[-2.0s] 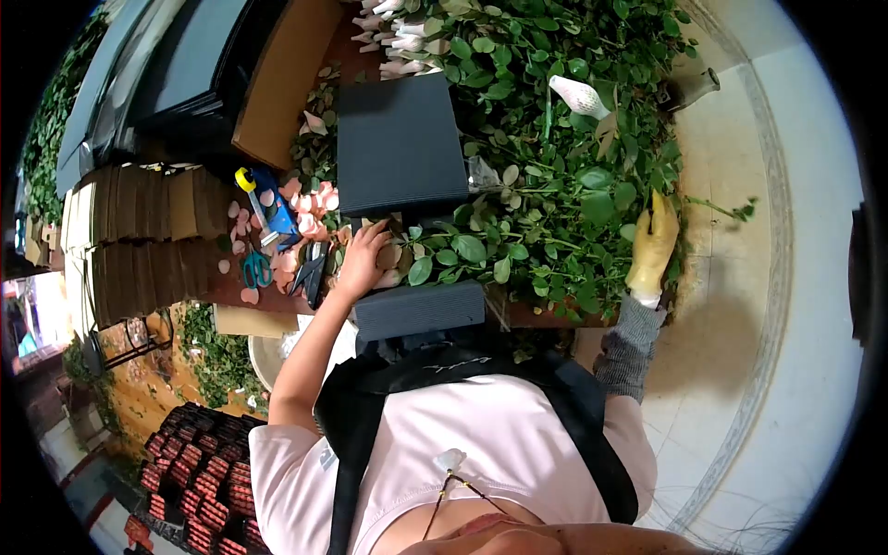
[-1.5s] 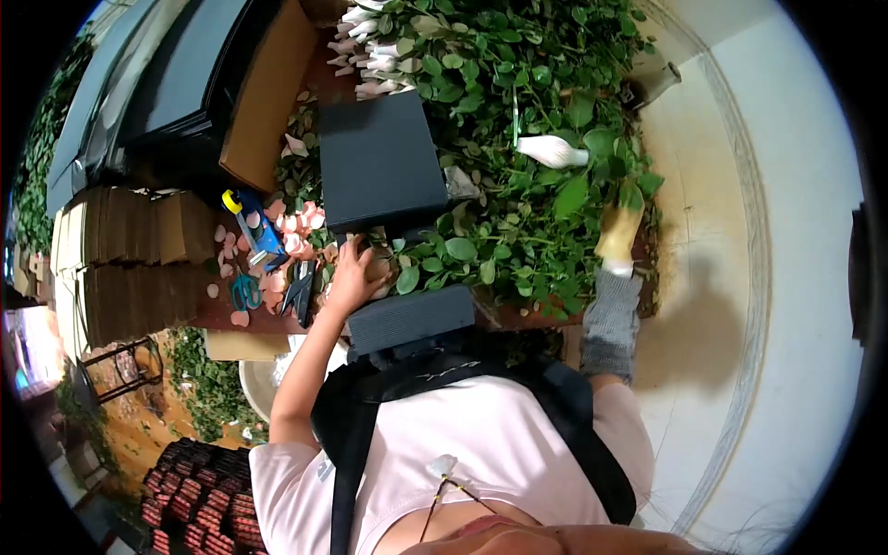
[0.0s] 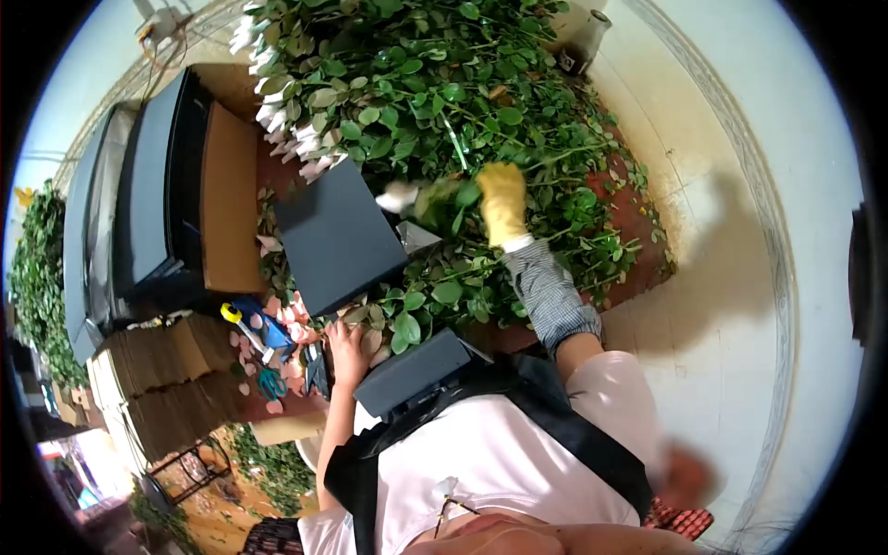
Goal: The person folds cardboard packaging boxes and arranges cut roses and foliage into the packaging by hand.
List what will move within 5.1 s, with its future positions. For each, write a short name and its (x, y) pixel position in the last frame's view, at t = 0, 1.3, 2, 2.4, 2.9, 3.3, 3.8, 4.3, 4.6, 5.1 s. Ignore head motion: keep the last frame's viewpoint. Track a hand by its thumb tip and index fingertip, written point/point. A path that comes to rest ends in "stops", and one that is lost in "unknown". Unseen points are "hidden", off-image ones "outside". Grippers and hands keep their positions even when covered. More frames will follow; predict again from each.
long-stemmed pink rose: (458, 197) (383, 290) (383, 290) (383, 290) (383, 290) (383, 290) (383, 290) (383, 290) (383, 290) (374, 295)
white mesh bud sleeve: hidden hidden (362, 341) (362, 341) (364, 342) (338, 348) hidden hidden hidden hidden
white mesh bud sleeve: hidden (358, 327) (358, 327) (358, 327) (358, 327) (358, 327) (361, 327) (354, 367) hidden hidden
white mesh bud sleeve: (397, 197) (346, 309) (346, 309) (346, 309) (346, 309) (346, 309) (346, 309) (346, 309) (343, 312) (338, 317)
left hand: (372, 346)/(360, 329) (326, 355)/(325, 347) (373, 358)/(362, 361) (356, 355)/(358, 362) (365, 345)/(353, 349) (319, 354)/(329, 357) (351, 326)/(349, 328) (332, 337)/(331, 340) (353, 319)/(343, 323) (339, 326)/(339, 322)
right hand: (485, 184)/(478, 178) (439, 288)/(421, 266) (387, 352)/(399, 345) (401, 341)/(403, 340) (392, 332)/(396, 327) (384, 330)/(388, 326) (384, 320)/(387, 309) (384, 310)/(390, 300) (375, 314)/(374, 308) (376, 306)/(384, 301)

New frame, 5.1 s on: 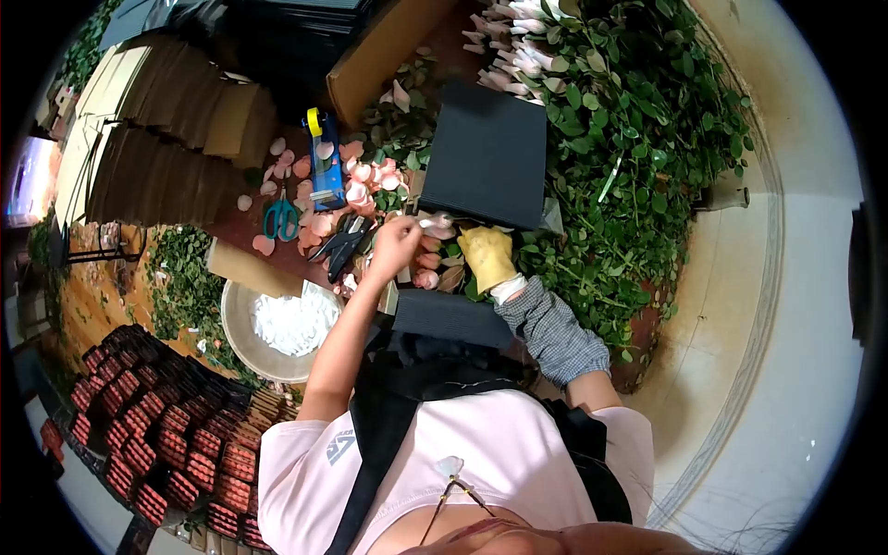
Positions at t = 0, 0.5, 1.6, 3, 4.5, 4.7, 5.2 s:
left hand: (419, 228)/(419, 224) (433, 223)/(424, 224) (412, 255)/(409, 251) (440, 258)/(435, 257) (428, 238)/(422, 223) (389, 224)/(387, 217) (457, 285)/(448, 282)
right hand: (458, 238)/(467, 240) (466, 232)/(474, 238) (445, 283)/(456, 265) (442, 234)/(455, 238) (451, 242)/(446, 222) (447, 244)/(442, 225) (449, 251)/(441, 229)

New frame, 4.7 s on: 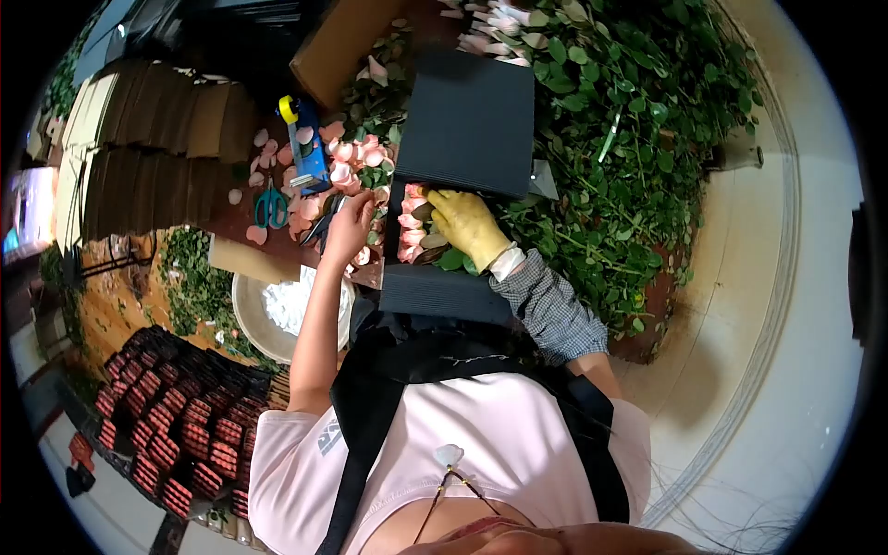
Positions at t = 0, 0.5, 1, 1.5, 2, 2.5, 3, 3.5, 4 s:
black corrugated cardboard sheet: (468, 119) (468, 119) (468, 119) (468, 119) (468, 119) (491, 122) (482, 255) (440, 271) (444, 276)
left hand: (372, 202)/(371, 194) (446, 258)/(438, 255) (393, 232)/(383, 232) (394, 227)/(386, 230) (437, 242)/(425, 247) (439, 244)/(425, 246) (452, 247)/(451, 225) (256, 187)/(248, 180) (216, 136)/(186, 125)
right hand: (433, 217)/(426, 197) (431, 224)/(420, 202) (441, 231)/(442, 227) (435, 235)/(438, 225) (437, 226)/(433, 221) (485, 187)/(490, 151) (529, 214)/(498, 190) (441, 248)/(425, 212) (442, 251)/(426, 212)

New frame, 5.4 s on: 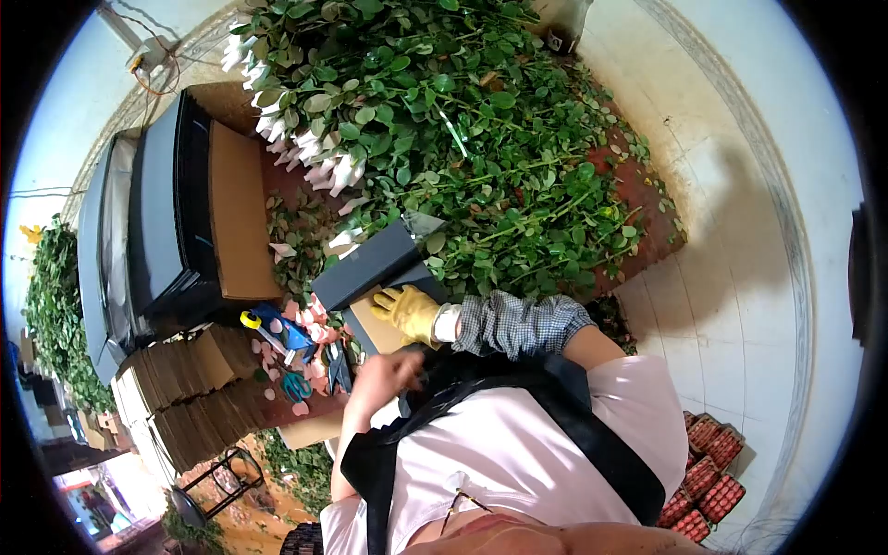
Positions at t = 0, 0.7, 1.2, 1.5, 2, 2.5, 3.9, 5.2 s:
long-stemmed pink rose: hidden (433, 199) (430, 217) (450, 305) (451, 313) (438, 317) stops
long-stemmed pink rose: hidden hidden hidden hidden hidden (411, 176) (392, 173) (448, 293)
white mesh bud sleeve: hidden (347, 241) (309, 231) (390, 334) (399, 338) (399, 332) (399, 332) hidden
white mesh bud sleeve: hidden hidden hidden hidden hidden hidden (300, 179) (385, 329)
left hand: (421, 359)/(417, 361) (401, 336)/(393, 334) (404, 332)/(390, 314) (366, 313)/(384, 323) (404, 345)/(398, 332) (403, 343)/(398, 331) (391, 340)/(387, 325) (389, 336)/(378, 309)
right hand: (401, 341)/(374, 306) (447, 186)/(447, 179) (513, 188)/(502, 175) (501, 263)/(497, 267) (489, 272)/(487, 262) (449, 160)/(441, 152) (431, 166)/(425, 167) (486, 276)/(481, 273)

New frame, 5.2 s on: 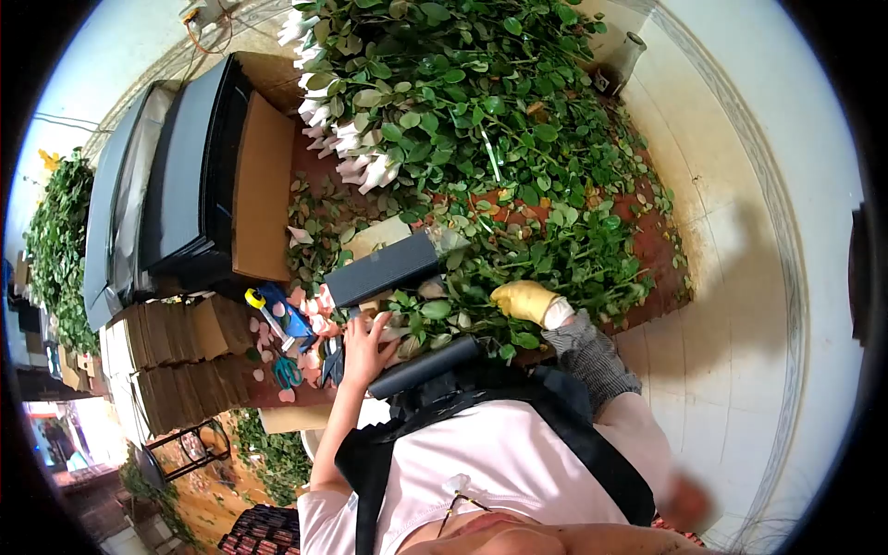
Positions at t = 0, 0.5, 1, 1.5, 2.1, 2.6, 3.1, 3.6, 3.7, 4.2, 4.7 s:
long-stemmed pink rose: (444, 333) (444, 333) (444, 333) (444, 333) (444, 333) (444, 333) (444, 333) (444, 333) (444, 333) (444, 333) (419, 348)
long-stemmed pink rose: (458, 311) (440, 324) stops
long-stemmed pink rose: hidden hidden (397, 224) (456, 298) (435, 312) stops
long-stemmed pink rose: hidden hidden hidden hidden (456, 116) (450, 129) (523, 132) (462, 299) (438, 285) stops
white mesh bud sleeve: hidden hidden (267, 268) hidden hidden hidden hidden hidden hidden hidden (372, 323)
white mesh bud sleeve: hidden hidden hidden hidden hidden hidden (422, 116) (355, 315) stops
left hand: (394, 342)/(388, 315) (393, 346)/(388, 332) (394, 344)/(388, 326) (391, 342)/(384, 317) (393, 345)/(384, 319) (394, 344)/(383, 319) (394, 342)/(383, 317) (395, 342)/(378, 322) (395, 337)/(376, 320) (396, 340)/(386, 309) (370, 348)/(376, 359)
right hand: (498, 301)/(493, 297) (447, 120)/(453, 85) (484, 177)/(463, 175) (511, 283)/(505, 279) (504, 129)/(504, 106) (503, 127)/(500, 119) (636, 190)/(629, 182) (562, 302)/(557, 293) (551, 291)/(546, 278) (458, 298)/(435, 274) (417, 340)/(423, 336)

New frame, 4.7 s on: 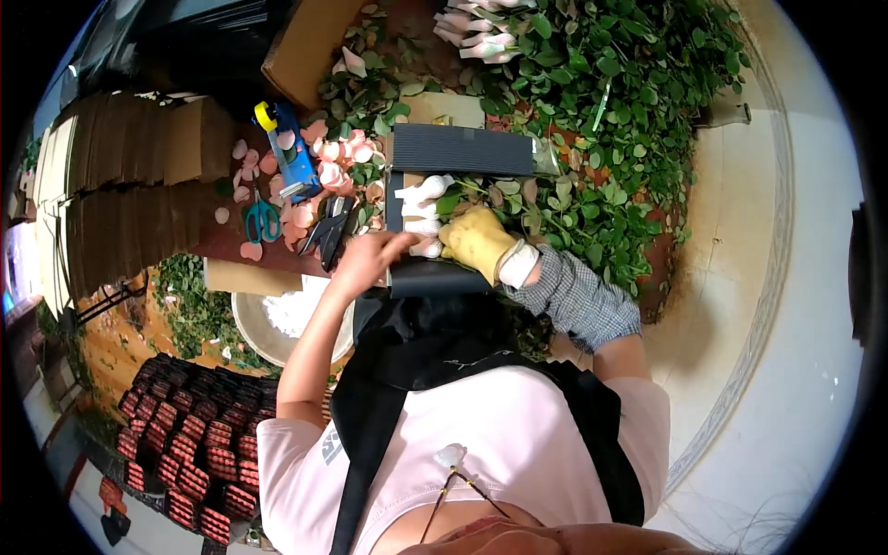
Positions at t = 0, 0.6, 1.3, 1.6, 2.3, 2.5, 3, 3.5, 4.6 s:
long-stemmed pink rose: (493, 191) (493, 191) (493, 191) (493, 191) (493, 191) (493, 191) (493, 191) (472, 180) (470, 179)
white mesh bud sleeve: (423, 228) (423, 228) (423, 228) (423, 228) (413, 223) (359, 219) hidden hidden hidden
white mesh bud sleeve: (420, 210) (420, 210) (420, 210) (420, 210) (420, 210) (420, 210) (394, 200) hidden hidden
left hand: (408, 235)/(401, 248) (414, 245)/(398, 247) (401, 244)/(392, 247) (356, 219)/(356, 227) (377, 215)/(378, 220) (330, 208)/(336, 205) (367, 198)/(368, 203) (406, 189)/(401, 184) (394, 210)/(387, 221)
right hand: (450, 242)/(456, 241) (442, 245)/(452, 239) (447, 240)/(453, 240) (448, 233)/(457, 222) (453, 215)/(454, 218) (448, 223)/(452, 219) (455, 207)/(463, 210) (455, 203)/(461, 201) (455, 197)/(463, 192)

